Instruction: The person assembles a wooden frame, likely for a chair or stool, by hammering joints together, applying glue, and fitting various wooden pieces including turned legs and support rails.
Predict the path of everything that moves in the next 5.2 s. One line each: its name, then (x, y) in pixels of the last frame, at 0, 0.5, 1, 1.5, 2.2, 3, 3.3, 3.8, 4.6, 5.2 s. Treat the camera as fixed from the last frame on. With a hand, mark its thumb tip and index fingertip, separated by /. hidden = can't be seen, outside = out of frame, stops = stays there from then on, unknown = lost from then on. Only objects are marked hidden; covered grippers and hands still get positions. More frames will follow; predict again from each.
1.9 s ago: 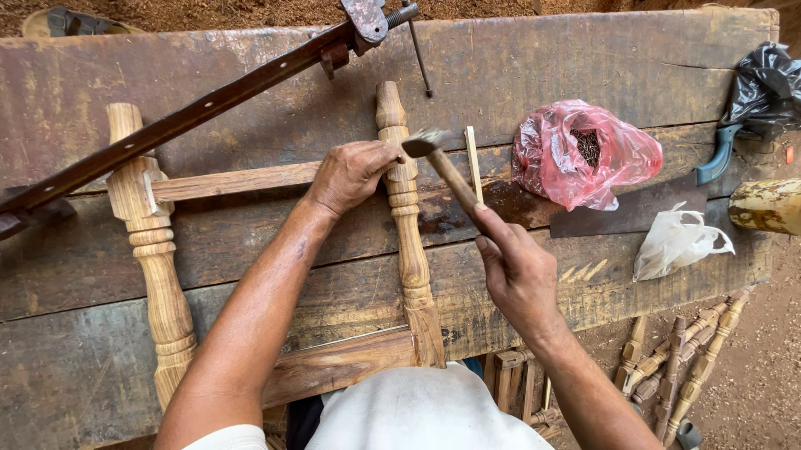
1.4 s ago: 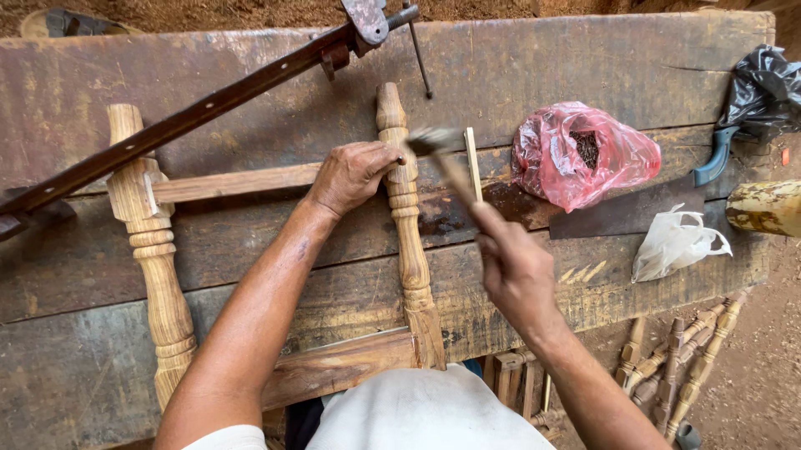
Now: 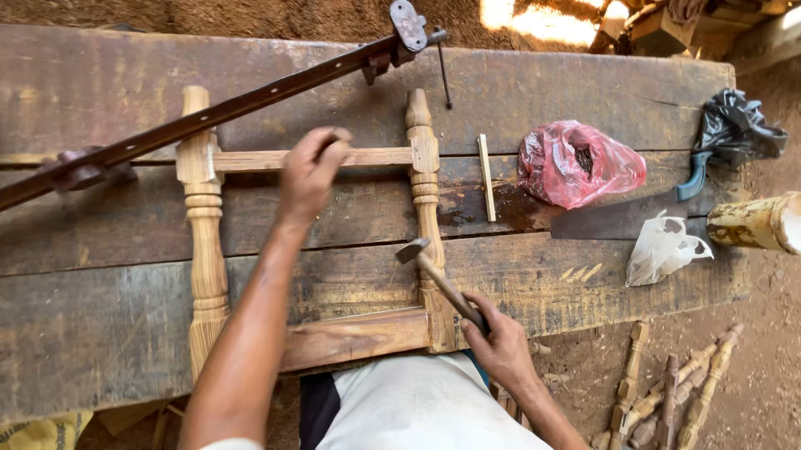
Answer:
hammer with wooden handle: (446, 286) (410, 285) (410, 295) (322, 349) (245, 377) (239, 385) (240, 384) (241, 389) (286, 377) (277, 379)
wooden frame with turned legs: (318, 240) (318, 240) (303, 230) (294, 234) (285, 245) (285, 251) (275, 259) (264, 275) (241, 294) (246, 290)
left hand: (341, 144)/(345, 141) (181, 335)/(182, 326) (199, 340)/(198, 330) (190, 341)/(188, 333) (192, 339)/(188, 331) (207, 330)/(203, 320) (204, 333)/(200, 325) (202, 333)/(201, 326) (174, 334)/(181, 326) (194, 346)/(194, 337)
right hand: (467, 319)/(470, 291) (449, 319)/(433, 282) (440, 334)/(422, 289) (330, 401)/(341, 352) (290, 416)/(265, 390) (296, 418)/(261, 405) (290, 418)/(259, 406) (290, 423)/(255, 400) (313, 428)/(310, 387) (305, 433)/(305, 389)

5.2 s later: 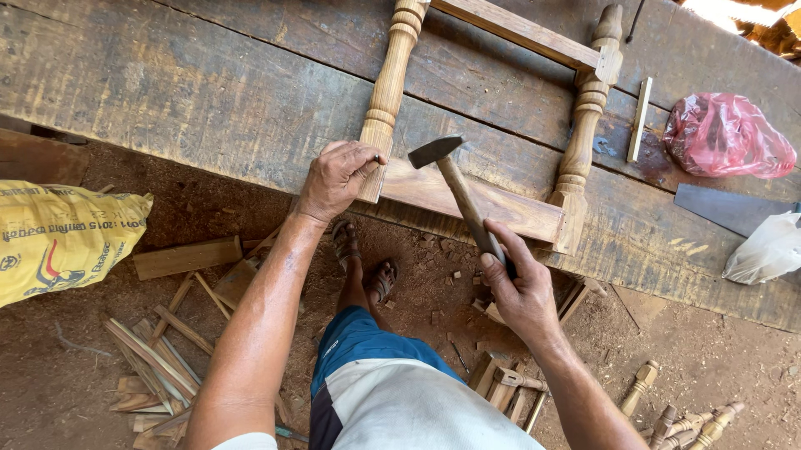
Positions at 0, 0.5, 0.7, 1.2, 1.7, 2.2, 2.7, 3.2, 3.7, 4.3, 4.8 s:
hammer with wooden handle: (469, 207) (448, 197) (444, 197) (474, 196) (441, 202) (462, 201) (484, 233) (469, 226) (447, 215) (441, 216) (474, 211)
right hand: (481, 262)/(490, 225) (473, 247)/(471, 212) (476, 247)/(472, 213) (491, 248)/(497, 218) (476, 249)/(462, 218) (485, 250)/(484, 216) (492, 279)/(498, 253) (478, 270)/(490, 234) (466, 264)/(469, 229) (467, 258)/(459, 227) (485, 259)/(496, 229)

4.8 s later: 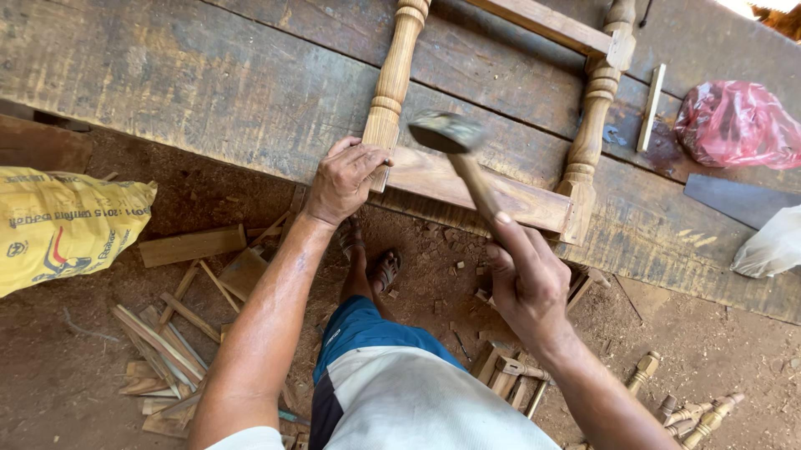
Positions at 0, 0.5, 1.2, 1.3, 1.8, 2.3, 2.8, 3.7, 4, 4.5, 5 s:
hammer with wooden handle: (482, 196) (499, 209) (543, 153) (542, 151) (558, 106) (541, 8) outside outside outside outside outside
left hand: (381, 166)/(389, 156) (379, 151)/(390, 142) outside outside outside outside outside outside outside outside outside
right hand: (493, 245)/(505, 214) (498, 251)/(506, 231) (527, 177)/(539, 182) (526, 176)/(536, 183) (561, 140)/(564, 117) (542, 51)/(551, 31) (529, 28)/outside (534, 26)/outside (527, 25)/outside (525, 26)/outside (526, 35)/outside

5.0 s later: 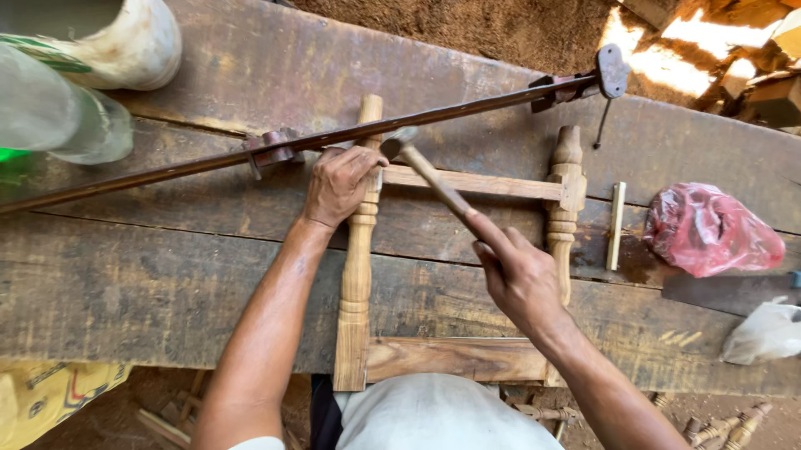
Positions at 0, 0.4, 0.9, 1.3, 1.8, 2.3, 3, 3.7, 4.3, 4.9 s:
hammer with wooden handle: (451, 200) (456, 190) (442, 210) (465, 213) (471, 217) (458, 213) (450, 207) (444, 209) (450, 204) (474, 205)
left hand: (381, 168)/(382, 160) (376, 165)/(380, 158) (375, 168)/(376, 159) (374, 166)/(378, 162) (374, 171)/(376, 163) (375, 175)/(376, 167) (376, 176)/(377, 166) (374, 175)/(376, 168) (376, 176)/(377, 168) (354, 149)/(360, 148)
right hand: (480, 248)/(475, 212) (485, 250)/(484, 214) (469, 253)/(461, 218) (482, 257)/(492, 223) (483, 257)/(491, 236) (475, 256)/(483, 222) (472, 246)/(470, 214) (466, 252)/(462, 218) (470, 254)/(468, 220) (492, 256)/(493, 219)

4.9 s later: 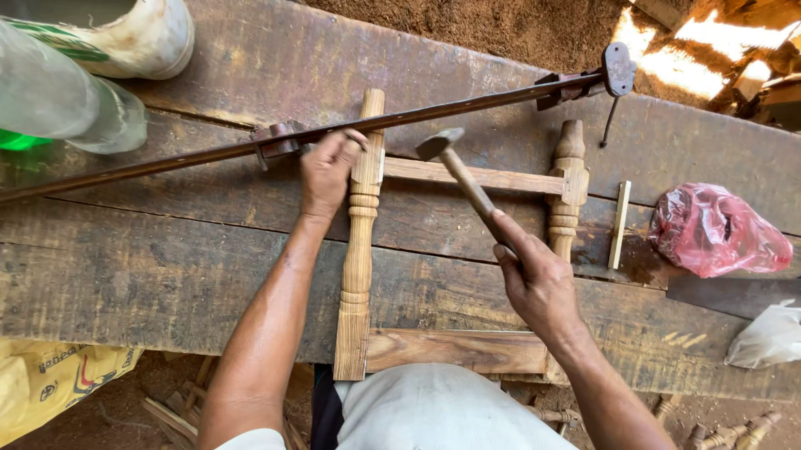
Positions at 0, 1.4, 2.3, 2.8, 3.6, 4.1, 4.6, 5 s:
hammer with wooden handle: (479, 200) (448, 255) stops
wooden frame with turned legs: (459, 254) (465, 262) (613, 424) outside outside (585, 411) (600, 373) (602, 372)
left hand: (359, 142)/(365, 142) (346, 290)/(345, 285) (459, 440)/(448, 392) outside (707, 394)/(705, 383) (696, 356)/(701, 350) (715, 395)/(722, 387) (707, 389)/(714, 378)
right hand: (495, 250)/(496, 212) (452, 324)/(458, 308) outside outside outside (594, 422)/(573, 413) (601, 348)/(615, 358) (531, 360)/(528, 360)

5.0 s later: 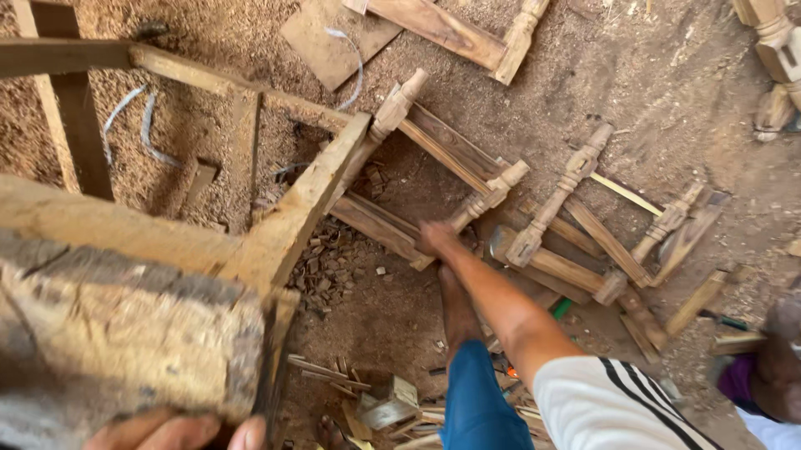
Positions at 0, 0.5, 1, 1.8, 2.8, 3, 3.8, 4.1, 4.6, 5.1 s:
wooden frame with turned legs: (413, 181) (435, 181) (425, 258) outside outside outside outside outside outside outside
left hand: (254, 394)/(207, 389) (253, 390)/(213, 388) (217, 423)/(181, 417) outside outside outside outside outside outside outside
right hand: (414, 238)/(420, 228) (455, 180)/(476, 149) (435, 242)/(432, 233) (549, 447)/(544, 445) outside outside outside outside outside outside

